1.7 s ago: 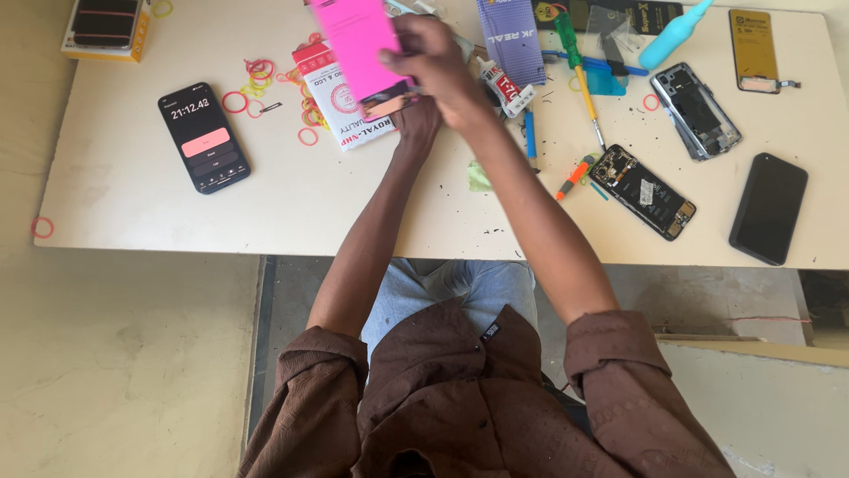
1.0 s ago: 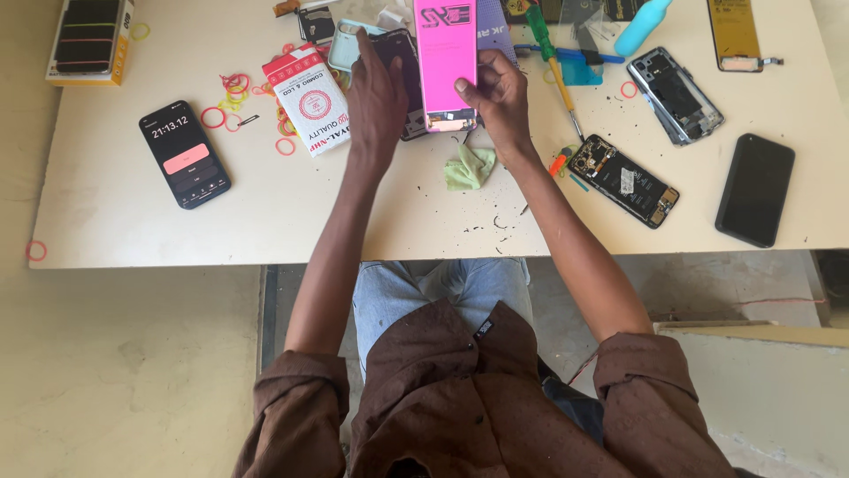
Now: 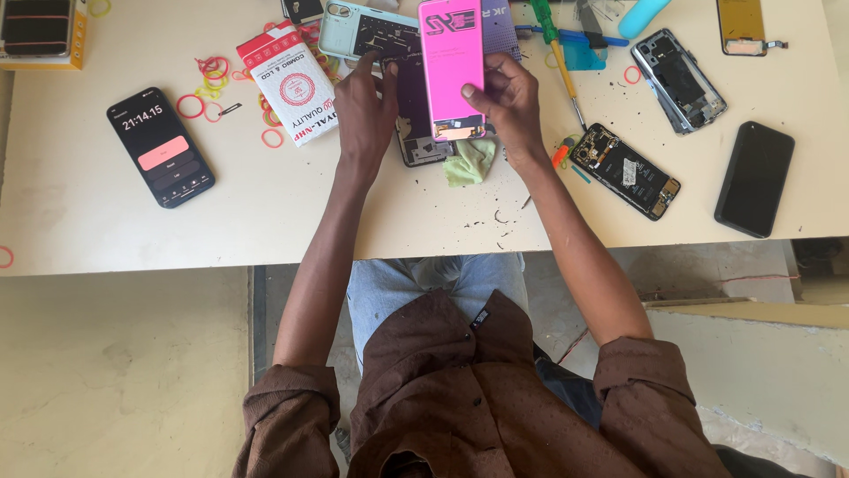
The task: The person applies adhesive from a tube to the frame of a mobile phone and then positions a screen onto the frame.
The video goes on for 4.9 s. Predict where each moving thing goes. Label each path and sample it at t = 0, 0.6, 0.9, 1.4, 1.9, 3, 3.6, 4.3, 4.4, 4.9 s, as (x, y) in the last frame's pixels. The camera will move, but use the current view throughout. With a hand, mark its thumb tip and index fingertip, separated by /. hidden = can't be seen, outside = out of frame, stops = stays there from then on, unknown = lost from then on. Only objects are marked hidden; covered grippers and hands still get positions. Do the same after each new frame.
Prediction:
pink-backed replacement phone screen: (454, 69) (448, 70) (444, 70) (437, 69) (438, 73) (434, 103) (434, 105) (445, 59) (441, 60) (450, 49)
black phone frame without screen: (415, 112) (418, 113) (418, 113) (426, 144) stops
left hand: (391, 65)/(378, 54) (391, 69)/(382, 55) (391, 60)/(395, 38) (419, 71)/(416, 42) (422, 75)/(419, 46) (417, 105)/(411, 78) (418, 108)/(412, 79) (428, 59)/(423, 33) (425, 60)/(419, 33) (424, 60)/(419, 24)
right hand: (461, 91)/(468, 70) (458, 90)/(467, 72) (455, 92)/(464, 73) (459, 86)/(457, 68) (455, 92)/(453, 72) (451, 128)/(449, 105) (452, 128)/(451, 105) (465, 72)/(457, 62) (472, 72)/(457, 68) (473, 74)/(469, 48)

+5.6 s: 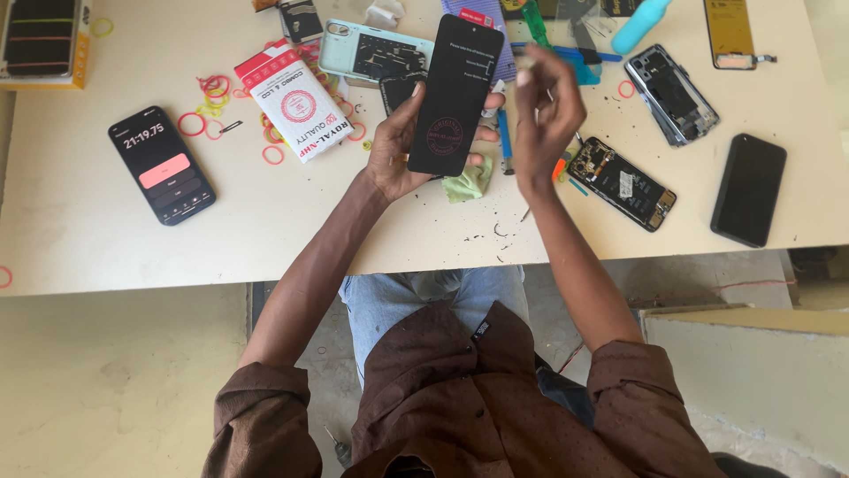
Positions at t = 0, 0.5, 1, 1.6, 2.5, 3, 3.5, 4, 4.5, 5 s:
pink-backed replacement phone screen: (455, 96) (469, 119) (397, 64) (338, 55) (457, 75) (490, 68) (503, 58) (551, 35) (553, 15) (543, 14)
black phone frame without screen: (403, 100) (403, 100) (403, 100) (403, 100) (403, 100) (416, 129) (412, 121) (421, 107) (456, 115) (428, 57)
clear protective film with red tab: (456, 93) (469, 116) (414, 113) (563, 44) (552, 112) stops
left hand: (414, 86)/(474, 84) (441, 103)/(488, 109) (356, 71)/(421, 61) (295, 61)/(319, 21) (421, 78)/(405, 37) (412, 114)/(364, 63) (408, 111)/(368, 60) (375, 44)/(434, 59) (363, 42)/(465, 72) outside
right hand: (519, 74)/(520, 54) (508, 70)/(515, 60) (438, 154)/(442, 142) (616, 44)/(633, 34) (450, 125)/(472, 52) (482, 97)/(509, 34) (503, 85)/(527, 28) (539, 62)/(568, 29) (532, 55)/(555, 27) (547, 40)/(546, 12)

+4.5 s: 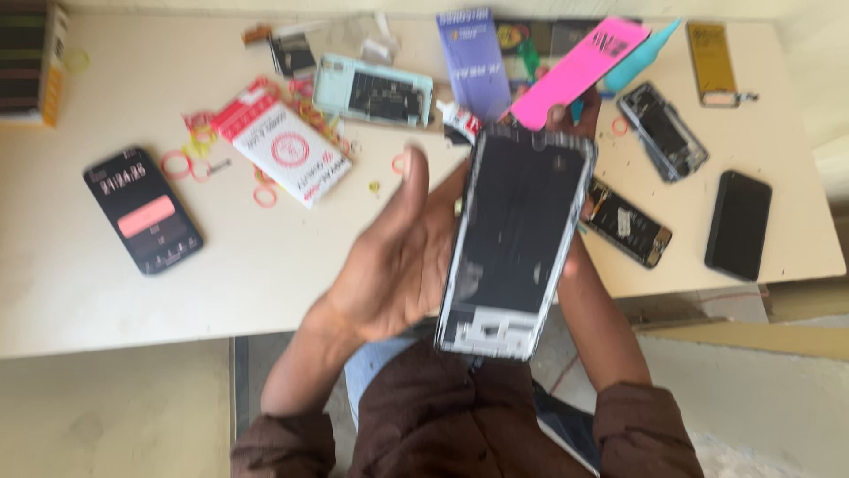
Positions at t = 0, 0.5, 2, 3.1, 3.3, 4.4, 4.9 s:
pink-backed replacement phone screen: (577, 73) (566, 71) (507, 93) (494, 105) (491, 107) stops
black phone frame without screen: (512, 242) (458, 134) (434, 117) (436, 118) (442, 121) (448, 120) (451, 124)
left hand: (408, 155)/(499, 154) (394, 68)/(466, 58) (409, 112)/(392, 47) (418, 122)/(392, 44) (426, 123)/(403, 44) (441, 121)/(413, 44) (446, 123)/(418, 46)
right hand: (555, 115)/(576, 82) (572, 99)/(568, 66) (473, 141)/(519, 87) (464, 153)/(508, 98) (464, 153)/(505, 100) (460, 158)/(504, 102) (457, 156)/(502, 101)

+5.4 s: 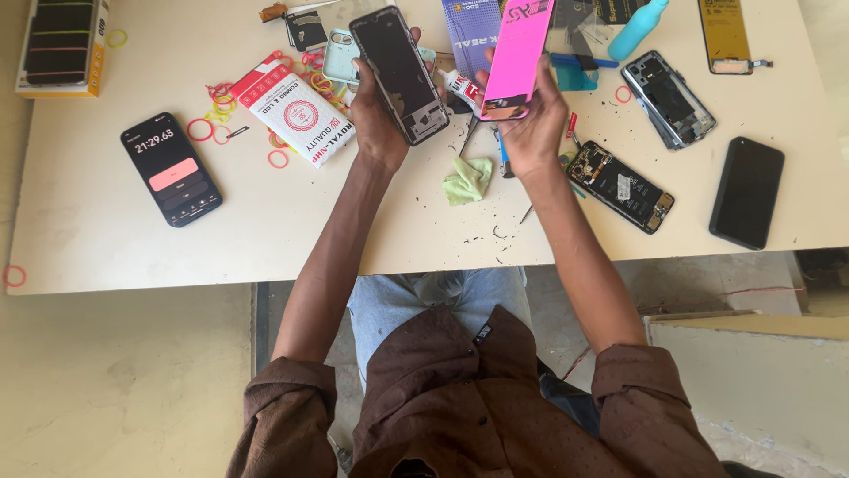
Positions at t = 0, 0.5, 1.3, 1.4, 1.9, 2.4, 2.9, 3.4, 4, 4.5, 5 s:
pink-backed replacement phone screen: (517, 53) (508, 59) (509, 67) (507, 63) (503, 64) (502, 66) (503, 66) (503, 61) (517, 82) (525, 69) (516, 70)
black phone frame without screen: (399, 76) (426, 89) (436, 93) (439, 98) (434, 101) (438, 101) (436, 102) (427, 98) stops
left hand: (352, 56)/(411, 28) (383, 59)/(443, 58) (392, 61)/(456, 64) (399, 61)/(465, 70) (397, 63)/(459, 68) (399, 64)/(461, 72) (398, 64)/(458, 72) (388, 63)/(449, 65) stops
right hand: (547, 61)/(517, 44) (562, 58)/(498, 45) (555, 56)/(490, 57) (552, 57)/(488, 64) (548, 55)/(494, 61) (541, 58)/(489, 65) (536, 60)/(489, 62) (546, 55)/(497, 52) (532, 65)/(514, 59) (557, 50)/(522, 45) (564, 46)/(518, 51)

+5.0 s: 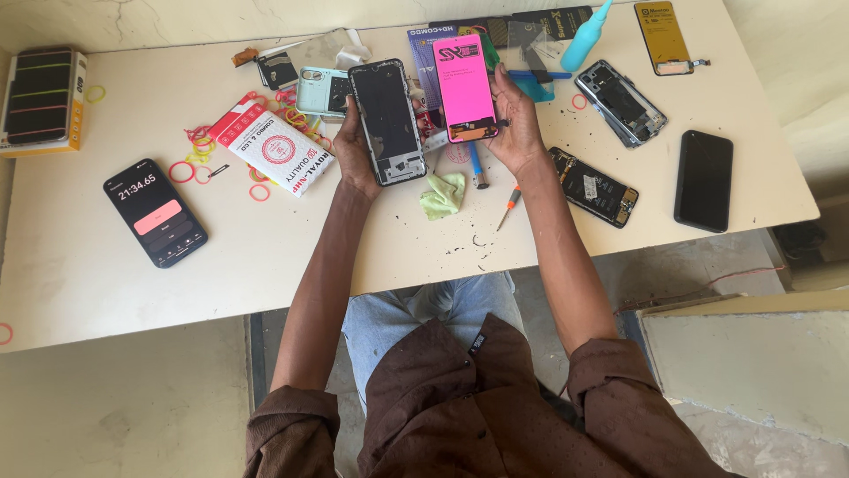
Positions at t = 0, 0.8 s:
pink-backed replacement phone screen: (466, 89) (446, 112)
right hand: (503, 63)/(465, 72) (479, 82)/(457, 92)

